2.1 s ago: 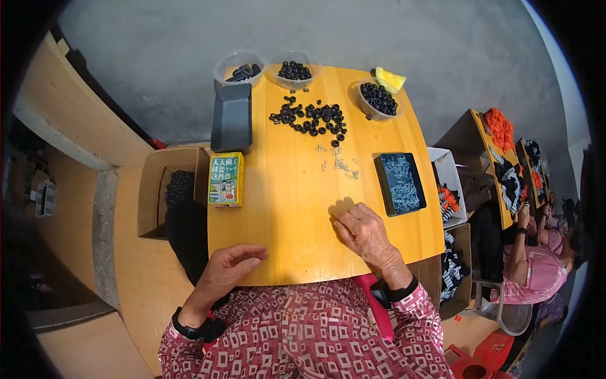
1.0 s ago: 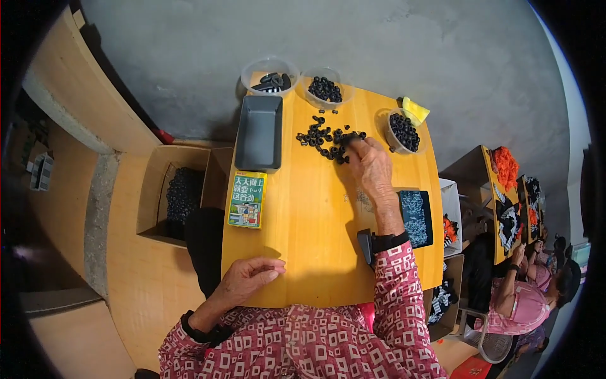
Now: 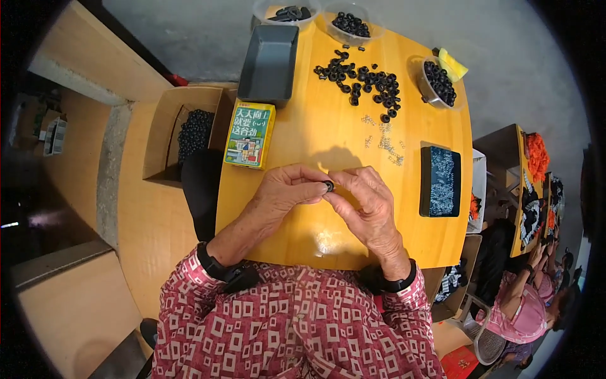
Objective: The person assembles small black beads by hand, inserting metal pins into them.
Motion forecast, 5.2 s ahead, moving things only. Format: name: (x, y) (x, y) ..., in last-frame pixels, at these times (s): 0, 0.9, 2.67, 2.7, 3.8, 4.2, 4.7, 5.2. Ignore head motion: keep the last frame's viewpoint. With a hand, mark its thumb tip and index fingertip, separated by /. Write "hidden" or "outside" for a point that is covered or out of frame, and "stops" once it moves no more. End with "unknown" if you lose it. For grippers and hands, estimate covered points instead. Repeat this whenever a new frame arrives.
black round bead: (328, 186) (334, 188) (339, 179) (339, 179) (345, 190) (350, 194) (342, 193) (338, 190)
left hand: (319, 184)/(324, 177) (329, 187)/(331, 180) (333, 182)/(337, 172) (333, 181)/(337, 172) (339, 197)/(345, 185) (343, 201)/(349, 188) (338, 200)/(344, 189) (334, 195)/(338, 184)
right hand: (330, 195)/(336, 179) (336, 196)/(342, 182) (394, 144)/(397, 138) (394, 143)/(397, 138) (364, 198)/(366, 190) (359, 201)/(361, 193) (350, 208)/(351, 197) (419, 128)/(423, 109)

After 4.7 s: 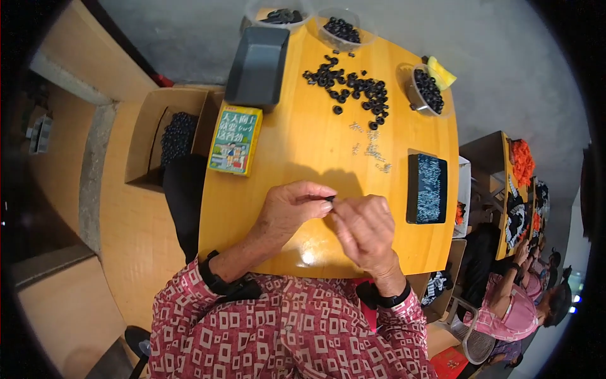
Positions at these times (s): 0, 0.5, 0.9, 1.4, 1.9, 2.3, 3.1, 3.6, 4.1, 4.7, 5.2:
black round bead: (329, 200) (325, 197) (325, 202) (325, 202) (325, 199) (327, 198) (330, 199) (332, 206) (337, 211) stops
small black plastic insert: (413, 106) (413, 106) hidden hidden hidden (353, 189) (341, 202) (338, 212) (346, 214) (340, 214) (346, 213)
right hand: (338, 216)/(339, 204) (407, 135)/(412, 116) (386, 109)/(406, 104) (393, 112)/(402, 113) (401, 126)/(400, 113) (354, 193)/(356, 185) (342, 209)/(346, 201) (343, 218)/(344, 209) (348, 221)/(353, 210) (349, 223)/(349, 208) (352, 220)/(355, 208)

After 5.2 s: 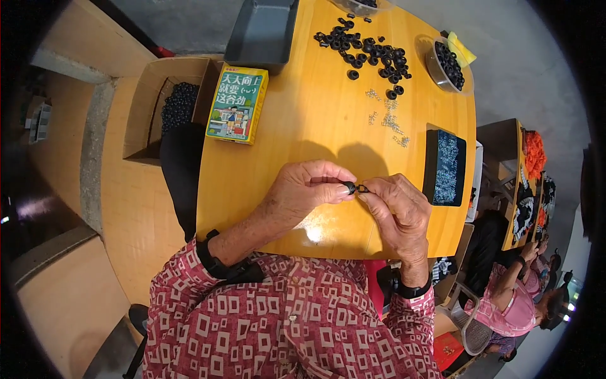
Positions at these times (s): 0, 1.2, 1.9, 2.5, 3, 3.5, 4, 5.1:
left hand: (342, 190)/(349, 179) (332, 189)/(336, 179) (344, 182)/(349, 178) (344, 179)/(351, 179) (348, 187)/(350, 182) (347, 190)/(350, 186) (345, 192)/(347, 186) (343, 185)/(344, 182)
right hand: (367, 197)/(371, 184) (357, 203)/(355, 181) (349, 198)/(362, 165) (346, 194)/(360, 171) (346, 199)/(360, 169) (346, 197)/(362, 171) (344, 196)/(362, 190) (343, 192)/(360, 171)

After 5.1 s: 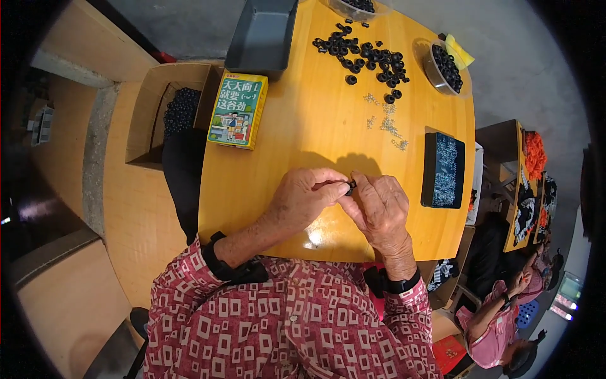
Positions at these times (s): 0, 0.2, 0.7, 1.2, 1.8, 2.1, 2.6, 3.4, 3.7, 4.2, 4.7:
black round bead: (349, 188) (350, 189) (355, 188) (361, 181) (370, 172) (358, 174) (260, 159) hidden hidden hidden hidden
black round bead: (350, 80) (350, 80) (350, 80) (350, 80) (350, 80) (350, 80) (350, 80) (350, 80) (350, 80) (350, 80) (337, 106)
left hand: (342, 189)/(343, 185) (343, 189)/(345, 186) (346, 183)/(345, 187) (341, 153)/(358, 153) (333, 160)/(348, 158) (350, 186)/(356, 162) (254, 163)/(259, 150) (156, 115)/(158, 105) (231, 158)/(239, 149) (291, 195)/(298, 189) (291, 193)/(298, 188)
right hand: (342, 195)/(359, 175) (343, 195)/(358, 175) (349, 192)/(364, 185) (321, 185)/(333, 182) (361, 170)/(378, 161) (349, 181)/(366, 165) (320, 189)/(325, 170) (378, 190)/(381, 181) (363, 190)/(367, 183) (384, 130)/(389, 123) (349, 90)/(355, 85)

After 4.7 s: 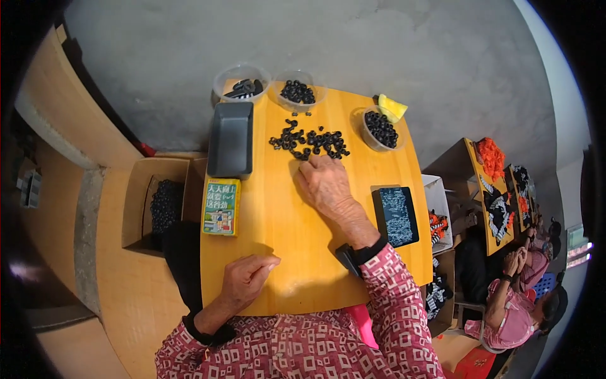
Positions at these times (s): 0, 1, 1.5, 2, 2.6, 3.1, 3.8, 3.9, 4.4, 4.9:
black round bead: (294, 193) (276, 252) (278, 252) (280, 253) (278, 252) (279, 252) (279, 252) (279, 252) (280, 254) (290, 259)
small metal spring pin: hidden hidden hidden hidden hidden hidden hidden (339, 207) (332, 223) (303, 259)
left hand: (271, 265)/(276, 261) (266, 250)/(268, 242) (273, 251)/(278, 244) stops
right hand: (302, 175)/(306, 170) (285, 258)/(279, 247) (289, 262)/(286, 250) (347, 213)/(349, 203) (332, 200)/(329, 192) (327, 203)/(327, 200) (342, 213)/(338, 205) (344, 214)/(341, 204) (336, 225)/(335, 216) (309, 264)/(311, 257)

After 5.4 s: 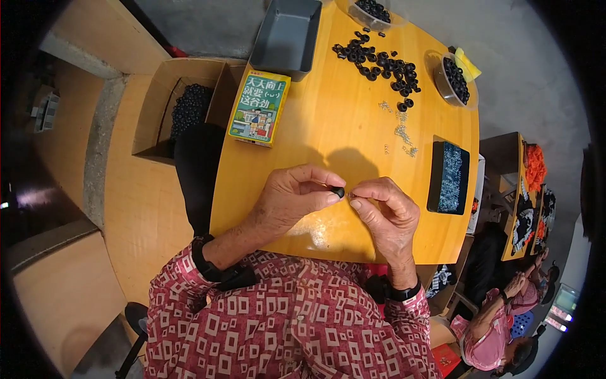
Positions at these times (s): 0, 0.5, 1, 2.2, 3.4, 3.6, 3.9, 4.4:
small black plastic insert: hidden hidden hidden hidden hidden hidden (424, 93) (410, 95)
left hand: (332, 199)/(338, 183) (333, 205)/(343, 178) (330, 206)/(340, 160) (335, 202)/(338, 169) (326, 192)/(331, 179) stops
right hand: (352, 203)/(358, 193) (350, 207)/(354, 199) (347, 208)/(351, 198) (345, 207)/(351, 192) (384, 167)/(391, 149) (439, 91)/(442, 83) (417, 92)/(420, 86) (412, 102)/(416, 99)

